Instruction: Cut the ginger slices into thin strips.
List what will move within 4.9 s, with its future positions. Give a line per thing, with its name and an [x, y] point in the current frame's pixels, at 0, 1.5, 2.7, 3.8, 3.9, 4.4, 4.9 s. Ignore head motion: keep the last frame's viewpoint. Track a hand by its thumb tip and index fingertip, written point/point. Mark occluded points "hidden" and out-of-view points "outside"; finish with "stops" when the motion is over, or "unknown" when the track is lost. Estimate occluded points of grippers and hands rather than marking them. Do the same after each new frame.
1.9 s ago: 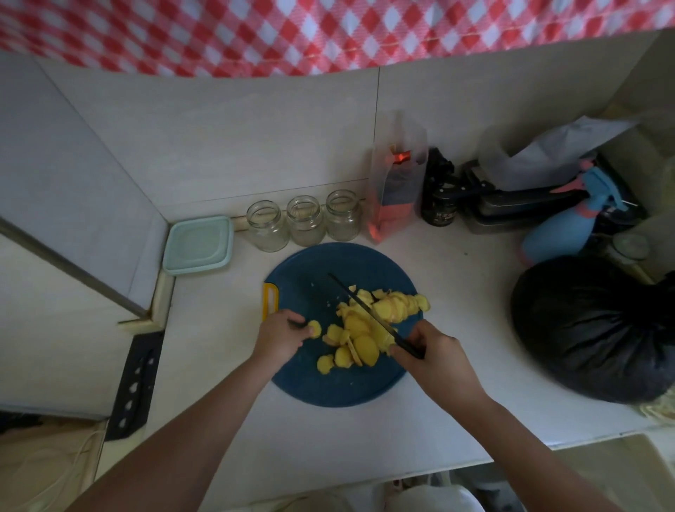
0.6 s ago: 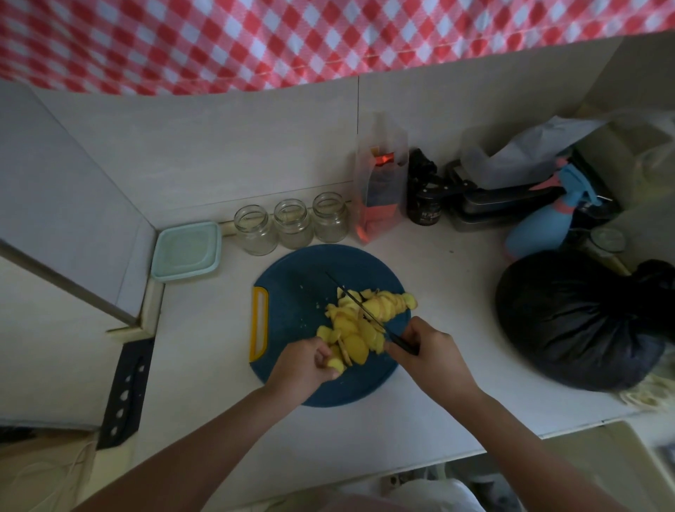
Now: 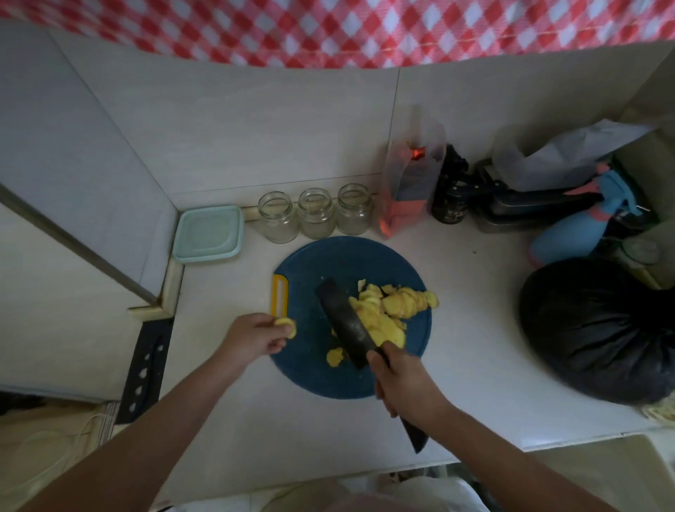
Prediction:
black kitchen knife: [361, 344] [353, 348] [354, 356] stops
small stack of ginger pieces: [285, 327] [302, 345] [315, 342] [319, 335] stops
left hand: [291, 330]/[287, 329] [314, 350]/[299, 335] [325, 339]/[310, 330] [329, 343]/[317, 315] [331, 340]/[320, 317] [319, 349]/[315, 322] [323, 346]/[316, 328]
right hand: [369, 351]/[374, 367] [360, 354]/[365, 363] [361, 362]/[364, 362] [360, 364]/[364, 361] stops

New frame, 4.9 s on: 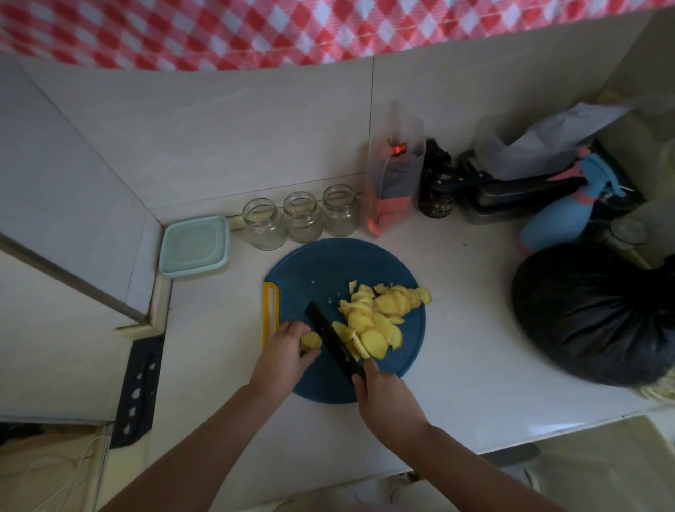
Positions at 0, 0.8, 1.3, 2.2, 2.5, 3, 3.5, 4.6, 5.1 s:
black kitchen knife: [346, 360] [342, 360] [337, 359] [337, 363] [338, 366] [324, 371] [321, 372] [314, 369] [320, 366]
small stack of ginger pieces: [311, 341] [312, 340] [310, 341] [310, 345] [310, 345] [300, 353] stops
left hand: [317, 351]/[309, 333] [317, 355]/[312, 329] [317, 351]/[309, 339] [317, 353]/[309, 350] [315, 358]/[309, 351] [305, 367]/[298, 363] [304, 366]/[296, 364] [299, 370]/[296, 367] [299, 368]/[298, 361]
right hand: [353, 370]/[359, 368] [349, 373]/[354, 368] [343, 373]/[348, 368] [342, 377]/[348, 377] [342, 381]/[348, 382] [332, 383]/[338, 380] [328, 418]/[340, 416] [321, 388]/[328, 396] [322, 385]/[331, 395]

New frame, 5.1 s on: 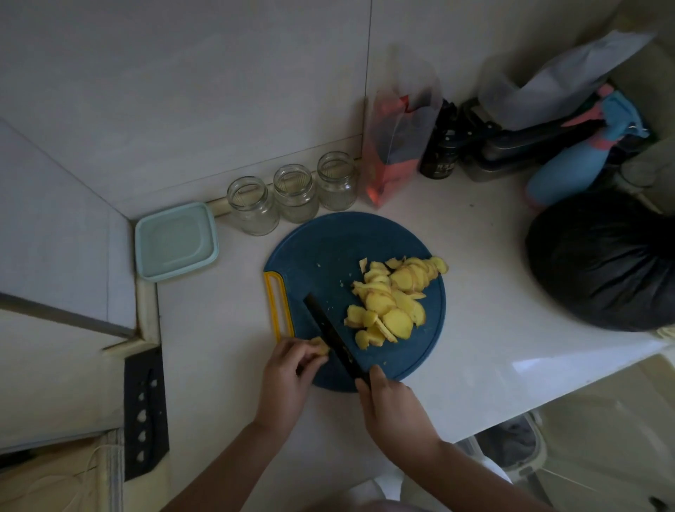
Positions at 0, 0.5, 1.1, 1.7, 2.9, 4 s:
right hand: [354, 378]/[364, 386] [355, 383]/[368, 391] [354, 384]/[365, 391] [344, 368]/[353, 376] [355, 375]/[367, 390] [358, 382]/[366, 398]

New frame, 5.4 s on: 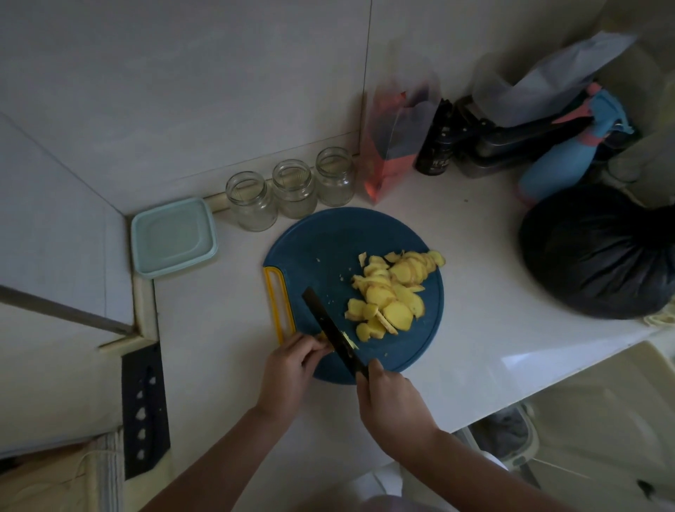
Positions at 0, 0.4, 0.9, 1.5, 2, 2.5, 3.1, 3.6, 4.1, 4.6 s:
black kitchen knife: [346, 353] [337, 350] [338, 345] [345, 342] [344, 342] [341, 344] [339, 343] [336, 343] [337, 343] [372, 318]
small stack of ginger pieces: [326, 341] [332, 340] [336, 342] [333, 345] [331, 344] [332, 343] [338, 343] [337, 342] [338, 343] [344, 345]
left hand: [328, 354]/[325, 352] [323, 353]/[323, 352] [326, 342]/[327, 342] [328, 336]/[324, 352] [328, 336]/[323, 353] [326, 336]/[323, 352] [326, 337]/[323, 354] [326, 340]/[322, 353] [329, 341]/[323, 353] [305, 326]/[307, 339]
right hand: [355, 369]/[362, 380] [345, 366]/[352, 369] [347, 360]/[351, 360] [358, 356]/[369, 376] [358, 356]/[368, 375] [354, 361]/[359, 369] [350, 360]/[355, 360] [345, 360]/[349, 363] [348, 362]/[352, 368] [377, 333]/[390, 344]

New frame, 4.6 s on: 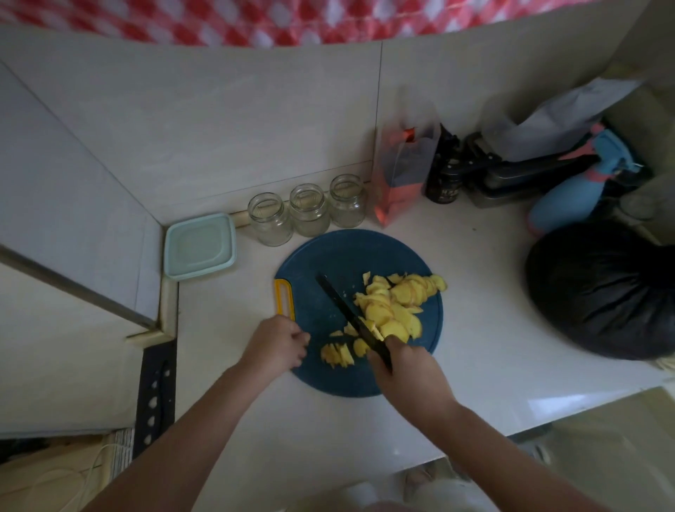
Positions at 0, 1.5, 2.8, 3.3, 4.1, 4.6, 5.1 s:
black kitchen knife: [365, 333] [408, 310] [438, 293] [459, 305] [446, 312] stops
small stack of ginger pieces: [336, 355] [331, 342] [340, 328] stops
thick stack of large ginger slices: [393, 329] [393, 329] [409, 328] [403, 336] [382, 322] stops
left hand: [304, 335]/[305, 347] [338, 340]/[330, 339] [403, 336]/[406, 331] [380, 351]/[405, 334] [378, 357]/[389, 338] [372, 330]/[390, 300] [370, 338]/[379, 318]
right hand: [368, 346]/[381, 359] [423, 329]/[435, 338] [449, 315]/[461, 329] [470, 327]/[480, 340] [462, 335]/[471, 349] stops

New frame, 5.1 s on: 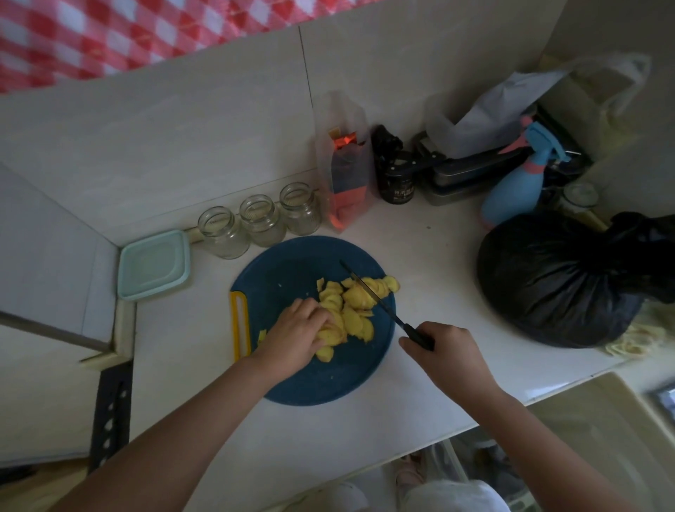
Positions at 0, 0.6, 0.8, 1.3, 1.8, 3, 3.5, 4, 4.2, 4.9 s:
black kitchen knife: [388, 310] [362, 380] [362, 376] [347, 338] [352, 352] [346, 363] [332, 350] [337, 356] [336, 358] [329, 353]
thick stack of large ginger slices: [328, 329] [264, 336] [266, 346] [311, 355] [312, 357] [311, 359] [312, 357] [313, 357] [315, 356] [308, 356]
left hand: [321, 345]/[329, 324] [263, 337]/[266, 330] [267, 348]/[267, 342] [305, 351]/[304, 330] [322, 368]/[310, 330] [317, 376]/[313, 357] stops
right hand: [403, 334]/[414, 348] [383, 384]/[403, 406] [384, 382]/[402, 399] [364, 344]/[379, 362] [370, 362]/[385, 377] [358, 374]/[369, 376] [340, 358]/[354, 363] [346, 365]/[361, 372] [345, 367]/[358, 370] [335, 365]/[346, 371]

